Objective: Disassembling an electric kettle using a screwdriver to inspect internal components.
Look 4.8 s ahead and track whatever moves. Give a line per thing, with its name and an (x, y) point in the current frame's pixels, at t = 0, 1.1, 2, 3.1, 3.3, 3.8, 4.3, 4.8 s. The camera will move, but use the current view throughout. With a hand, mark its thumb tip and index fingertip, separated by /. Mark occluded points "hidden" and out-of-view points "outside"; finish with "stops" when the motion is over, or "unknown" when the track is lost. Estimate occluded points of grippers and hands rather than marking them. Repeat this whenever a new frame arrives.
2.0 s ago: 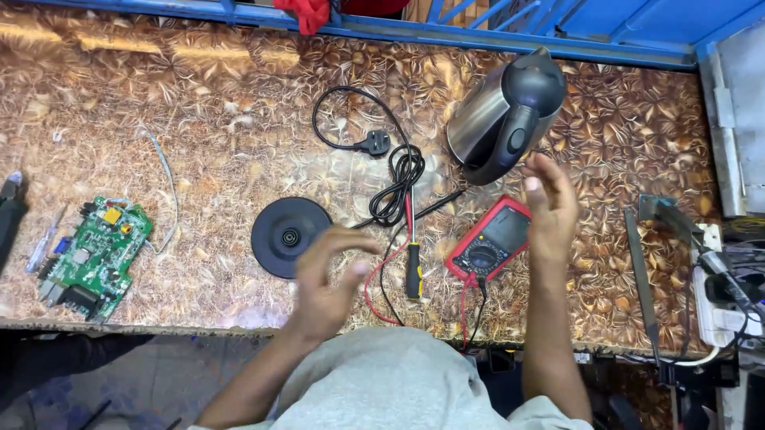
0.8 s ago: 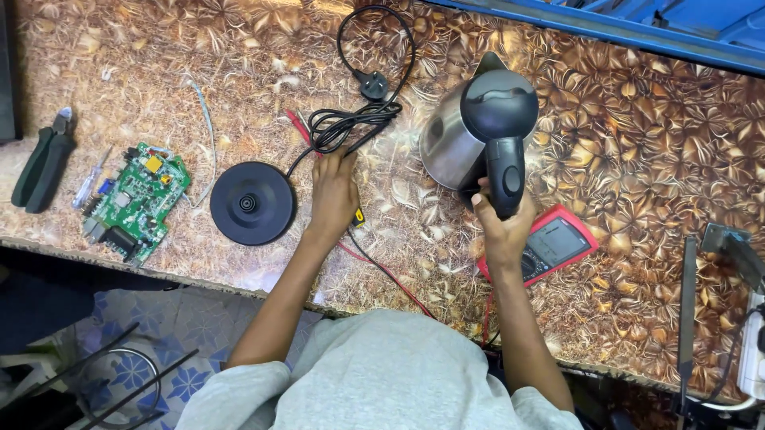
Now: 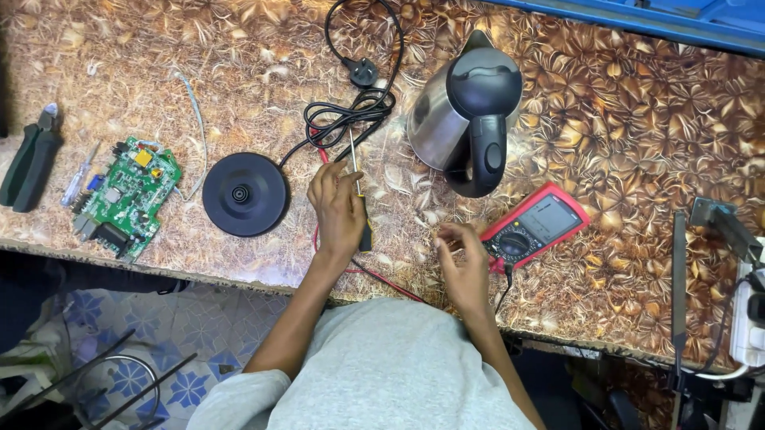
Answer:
steel electric kettle with black lid and handle: (466, 117) (417, 139) (419, 151) stops
black and yellow screwdriver: (360, 203) (608, 295) (572, 281) (545, 284) (556, 272) (552, 281) (554, 283) (574, 267)
left hand: (353, 197)/(365, 178) (425, 100)/(437, 117) (448, 134)/(458, 147) (461, 142)/(467, 145) stops
right hand: (435, 246)/(441, 226) (680, 362)/(696, 312) (612, 325)/(675, 297) (593, 346)/(564, 292) (580, 328)/(579, 273) (593, 322)/(566, 296) (579, 331)/(586, 280) (611, 303)/(606, 266)

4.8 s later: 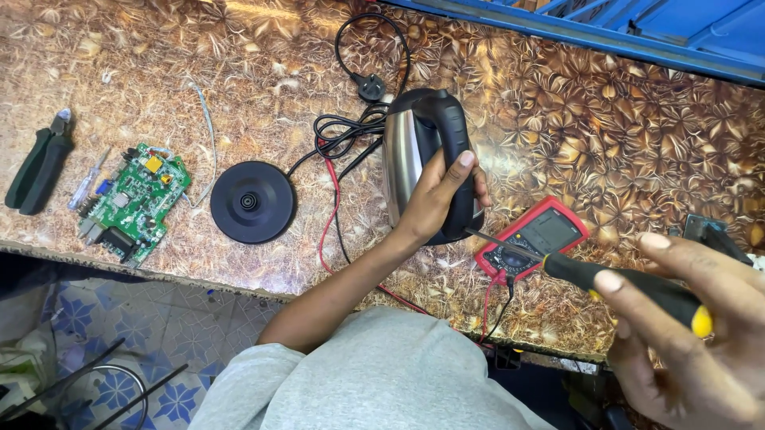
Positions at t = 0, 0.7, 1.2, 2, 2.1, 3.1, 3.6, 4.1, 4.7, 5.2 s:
steel electric kettle with black lid and handle: (430, 165) (426, 166) (425, 172) (431, 168) (434, 168) (427, 175) (432, 196) (434, 195) (436, 198) (441, 193)
black and yellow screwdriver: (588, 275) (670, 246) (594, 190) (571, 183) stops
left hand: (468, 158)/(476, 158) (449, 149)/(472, 160) (450, 146)/(483, 164) (457, 157)/(496, 173) (462, 159)/(499, 172) (494, 233)/(498, 214) (463, 231)/(430, 183) (476, 208)/(466, 199) (487, 307)/(495, 308) (423, 201)/(436, 177)
right hand: (620, 311)/(615, 275) (668, 284)/(679, 278) (604, 216)/(622, 212) (446, 225)/(482, 206) (450, 225)/(483, 209) (473, 229)/(489, 218) (448, 243)/(467, 240) (447, 249)/(470, 224) (450, 246)/(461, 235) (458, 203)/(461, 187)

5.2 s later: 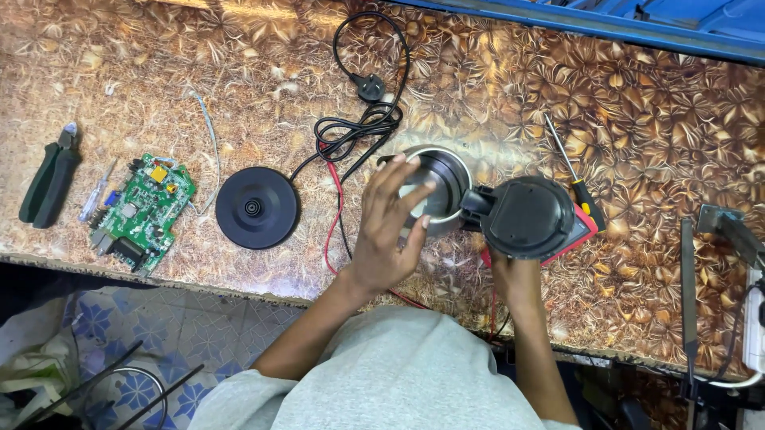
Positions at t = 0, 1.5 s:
steel electric kettle with black lid and handle: (445, 201) (444, 223)
left hand: (424, 216)/(436, 193) (462, 166)/(445, 125)
right hand: (462, 210)/(464, 194) (585, 228)/(599, 207)

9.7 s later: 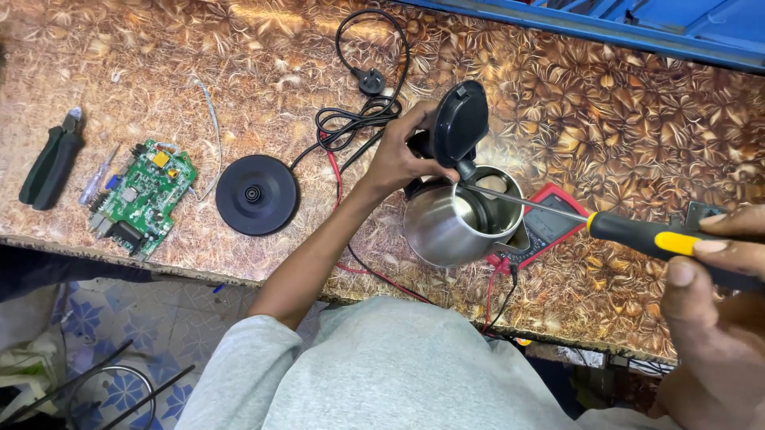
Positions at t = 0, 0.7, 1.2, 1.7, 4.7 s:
steel electric kettle with black lid and handle: (459, 209) (473, 214) (475, 213) (471, 214) (486, 222)
black and yellow screwdriver: (616, 228) (597, 230) (560, 162) (544, 124) (562, 144)
left hand: (457, 177)/(452, 114) (485, 166)/(488, 94) (481, 157)/(491, 92) (482, 161)/(492, 98) (500, 170)/(503, 100)
right hand: (681, 259)/(701, 244) (619, 255)/(639, 244) (548, 148)/(583, 139) (557, 61)/(605, 85) (543, 86)/(643, 130)

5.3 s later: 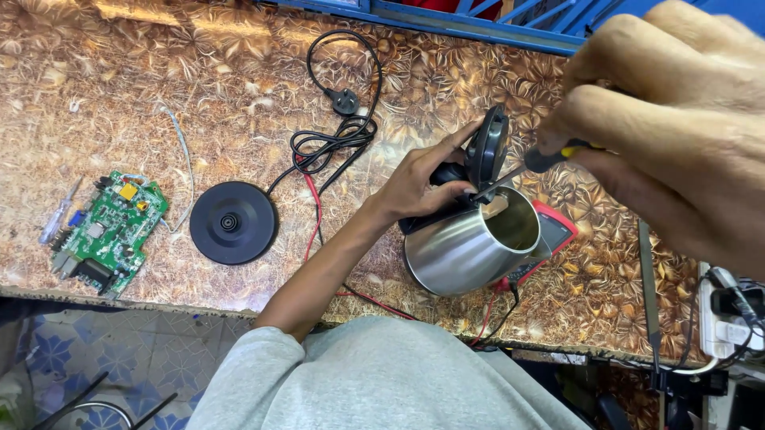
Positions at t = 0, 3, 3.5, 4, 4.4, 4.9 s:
steel electric kettle with black lid and handle: (469, 236) (482, 239) (479, 236) (448, 223) stops
black and yellow screwdriver: (541, 158) hidden hidden (687, 196) (581, 213) (564, 211)
left hand: (475, 188)/(472, 121) (487, 205)/(493, 169) (480, 197)/(481, 172) (432, 197)/(448, 157) (452, 196)/(441, 144) (449, 173)/(447, 141)

